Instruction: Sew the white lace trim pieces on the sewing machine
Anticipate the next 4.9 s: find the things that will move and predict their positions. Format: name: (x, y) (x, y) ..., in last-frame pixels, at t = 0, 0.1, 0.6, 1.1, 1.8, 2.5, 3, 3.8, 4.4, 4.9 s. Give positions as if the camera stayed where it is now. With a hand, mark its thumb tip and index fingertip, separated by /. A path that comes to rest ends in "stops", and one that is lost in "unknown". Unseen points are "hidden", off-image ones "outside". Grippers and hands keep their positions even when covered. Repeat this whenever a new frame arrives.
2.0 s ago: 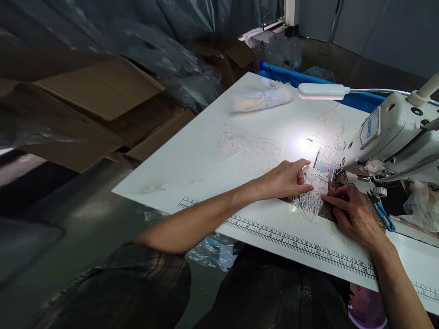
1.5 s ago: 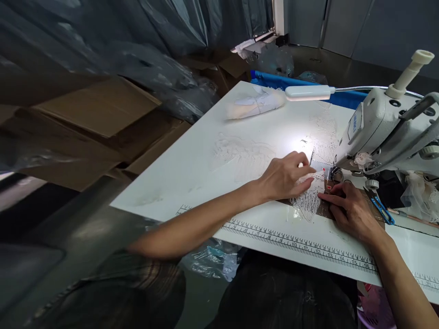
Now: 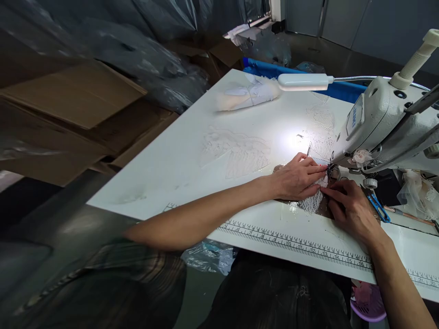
white lace trim piece: (314, 191) (315, 191) (316, 191) (317, 190) (319, 182) (318, 176) (321, 169) stops
left hand: (318, 185)/(327, 180) (318, 185)/(327, 181) (320, 184)/(325, 182) (318, 189)/(321, 189) (320, 186)/(324, 174) (317, 163)/(320, 152) (320, 192)/(317, 192) (320, 188)/(317, 194) (321, 191)/(316, 197) (320, 199)/(314, 199)
right hand: (331, 197)/(316, 189) (331, 196)/(317, 189) (333, 195)/(319, 189) (333, 196)/(320, 188) (334, 191)/(324, 177) (356, 198)/(347, 186) (351, 197)/(339, 189) (341, 188)/(329, 179) (338, 191)/(324, 180) (336, 194)/(321, 185)

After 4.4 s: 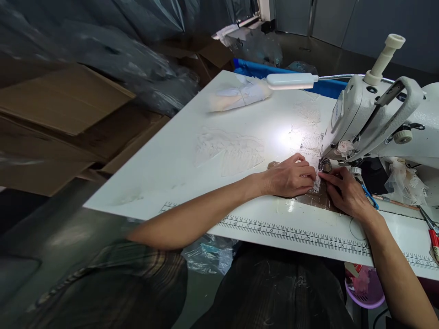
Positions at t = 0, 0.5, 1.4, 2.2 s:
white lace trim piece: (311, 164) (312, 163) (309, 156) (306, 144)
left hand: (313, 184)/(309, 190) (313, 192)/(307, 193) (310, 192)/(309, 186) (312, 191)/(314, 176)

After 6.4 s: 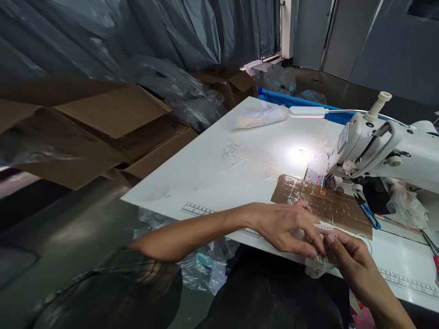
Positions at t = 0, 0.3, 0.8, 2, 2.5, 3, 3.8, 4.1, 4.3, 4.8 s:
white lace trim piece: (318, 256) (323, 232) (324, 201) (306, 202) stops
left hand: (316, 259)/(324, 264) (305, 229)/(323, 229) (309, 202)/(314, 198) (304, 195)/(305, 176) (306, 193)/(303, 173) (304, 191)/(301, 172) (304, 193)/(304, 174) (303, 193)/(304, 174) (305, 193)/(304, 174) (301, 192)/(303, 173)
right hand: (323, 236)/(307, 242) (351, 208)/(335, 212) (342, 195)/(345, 201) (326, 200)/(319, 190) (326, 203)/(316, 194) (328, 203)/(317, 195) (326, 212)/(314, 206) stops

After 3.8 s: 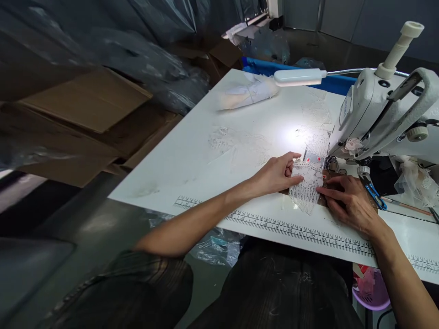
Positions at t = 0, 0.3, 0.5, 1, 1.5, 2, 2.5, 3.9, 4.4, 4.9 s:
white lace trim piece: (306, 185) (307, 184) (306, 185) (307, 186) (309, 189) (309, 187) (311, 190) (314, 184) (316, 185) (317, 178)
left hand: (303, 178)/(302, 157) (302, 177)/(302, 157) (304, 178)/(302, 156) (299, 176)/(301, 155) (314, 176)/(316, 174) (302, 194)/(304, 189) (316, 182)/(317, 175) (318, 177)/(324, 168) (318, 177)/(318, 178) (319, 176)/(321, 172)
right hand: (327, 196)/(315, 190) (328, 195)/(314, 189) (328, 195)/(314, 189) (327, 195)/(314, 189) (327, 195)/(314, 188) (326, 195)/(314, 189) (327, 195)/(313, 188) (328, 188)/(318, 180) (330, 189)/(318, 181) (328, 185)/(320, 174)

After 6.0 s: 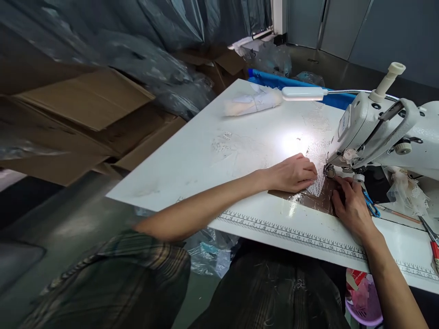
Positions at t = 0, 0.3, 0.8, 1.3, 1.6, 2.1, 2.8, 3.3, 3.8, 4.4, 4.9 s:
white lace trim piece: (318, 175) (318, 175) (319, 173) (319, 168) (319, 169) (318, 171) (317, 170) (318, 170) (317, 167) (316, 169) (317, 166)
left hand: (314, 179)/(315, 180) (314, 187)/(318, 183) (319, 187)/(316, 185) (319, 181)/(319, 182) (318, 188)/(315, 188) (317, 189)/(313, 194) (317, 190)/(314, 194) (319, 182)/(317, 186) (317, 186)/(315, 191) (317, 190)/(313, 194) (317, 200)/(309, 195)
right hand: (334, 189)/(333, 176) (335, 189)/(332, 177) (321, 196)/(320, 187) (327, 194)/(315, 185) (327, 202)/(313, 196) (333, 194)/(321, 195) (331, 186)/(321, 178) (335, 187)/(322, 180) (331, 196)/(315, 194) (333, 190)/(320, 178) (331, 191)/(318, 184)

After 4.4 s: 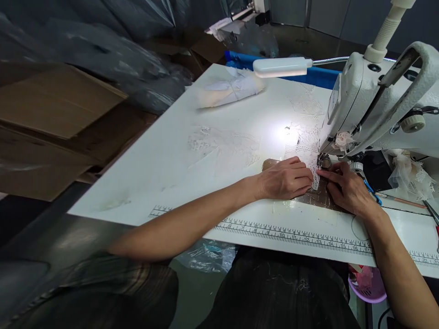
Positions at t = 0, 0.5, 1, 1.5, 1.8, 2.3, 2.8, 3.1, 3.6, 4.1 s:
white lace trim piece: (310, 160) (311, 156) (309, 152) (307, 148) (305, 145) (305, 142) (304, 139) (305, 134) (311, 133) (306, 130)
left hand: (312, 183)/(308, 187) (313, 194)/(304, 188) (310, 195)/(307, 185) (311, 195)/(309, 179) (312, 195)/(310, 175) (311, 193)/(313, 171) (313, 192)/(315, 164) (314, 185)/(319, 153) (315, 179)/(322, 153) (320, 124)/(319, 118)
right hand: (330, 181)/(315, 170) (328, 183)/(313, 177) (325, 182)/(315, 172) (325, 180)/(316, 169) (326, 180)/(317, 169) (325, 181)/(316, 168) (342, 162)/(334, 173) (337, 165)/(335, 170) (339, 169)/(335, 171) (337, 172)/(330, 168)

